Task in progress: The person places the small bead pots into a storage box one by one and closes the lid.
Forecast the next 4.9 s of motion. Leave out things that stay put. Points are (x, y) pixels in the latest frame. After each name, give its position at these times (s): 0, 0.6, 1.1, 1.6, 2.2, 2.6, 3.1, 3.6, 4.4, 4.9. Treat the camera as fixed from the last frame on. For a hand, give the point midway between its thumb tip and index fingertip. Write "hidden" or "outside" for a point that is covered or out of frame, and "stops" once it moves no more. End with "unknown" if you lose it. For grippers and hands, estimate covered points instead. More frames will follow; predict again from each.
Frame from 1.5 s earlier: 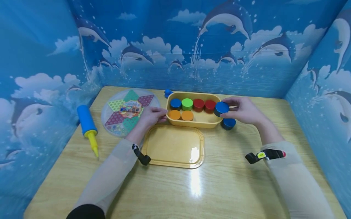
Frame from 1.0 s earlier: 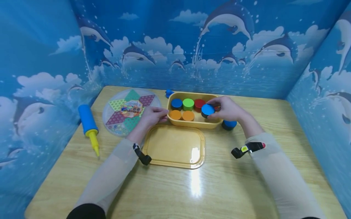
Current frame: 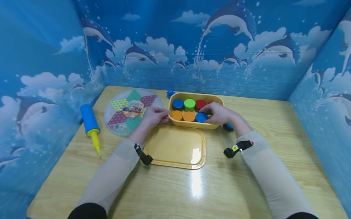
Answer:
blue-lidded bead pot: (228, 127) (228, 127) (231, 124) (231, 124) (236, 117) (233, 110) (221, 110) (215, 114) (212, 118) (213, 118)
right hand: (202, 118) (219, 110) (232, 121) (231, 122) (235, 115) (232, 109) (220, 109) (214, 114) (211, 118) (211, 115)

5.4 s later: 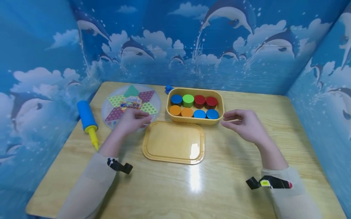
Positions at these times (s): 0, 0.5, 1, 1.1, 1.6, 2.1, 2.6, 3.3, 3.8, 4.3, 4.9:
yellow storage box lid: (174, 142) (174, 142) (175, 143) (175, 144) (188, 132) (202, 102) (202, 96) (203, 95) (203, 96) (203, 96) (199, 95)
left hand: (150, 116) (141, 137) (144, 140) (145, 140) (152, 127) (162, 98) (161, 91) (160, 96) (168, 90) (174, 97) (172, 97)
right hand: (222, 120) (208, 142) (206, 144) (207, 145) (225, 134) (238, 106) (242, 95) (243, 92) (239, 94) (234, 97) (226, 100)

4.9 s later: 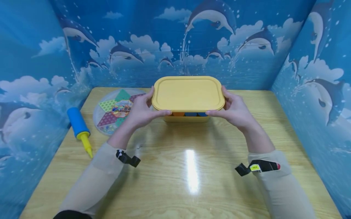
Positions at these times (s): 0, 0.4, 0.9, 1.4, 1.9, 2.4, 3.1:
yellow storage box lid: (188, 94) (186, 95) (187, 98) (186, 102) stops
left hand: (162, 97) (162, 98) (165, 100) (165, 103) (165, 104) (164, 103) (167, 105)
right hand: (213, 97) (210, 98) (208, 101) (207, 105) (206, 106) (207, 103) (205, 106)

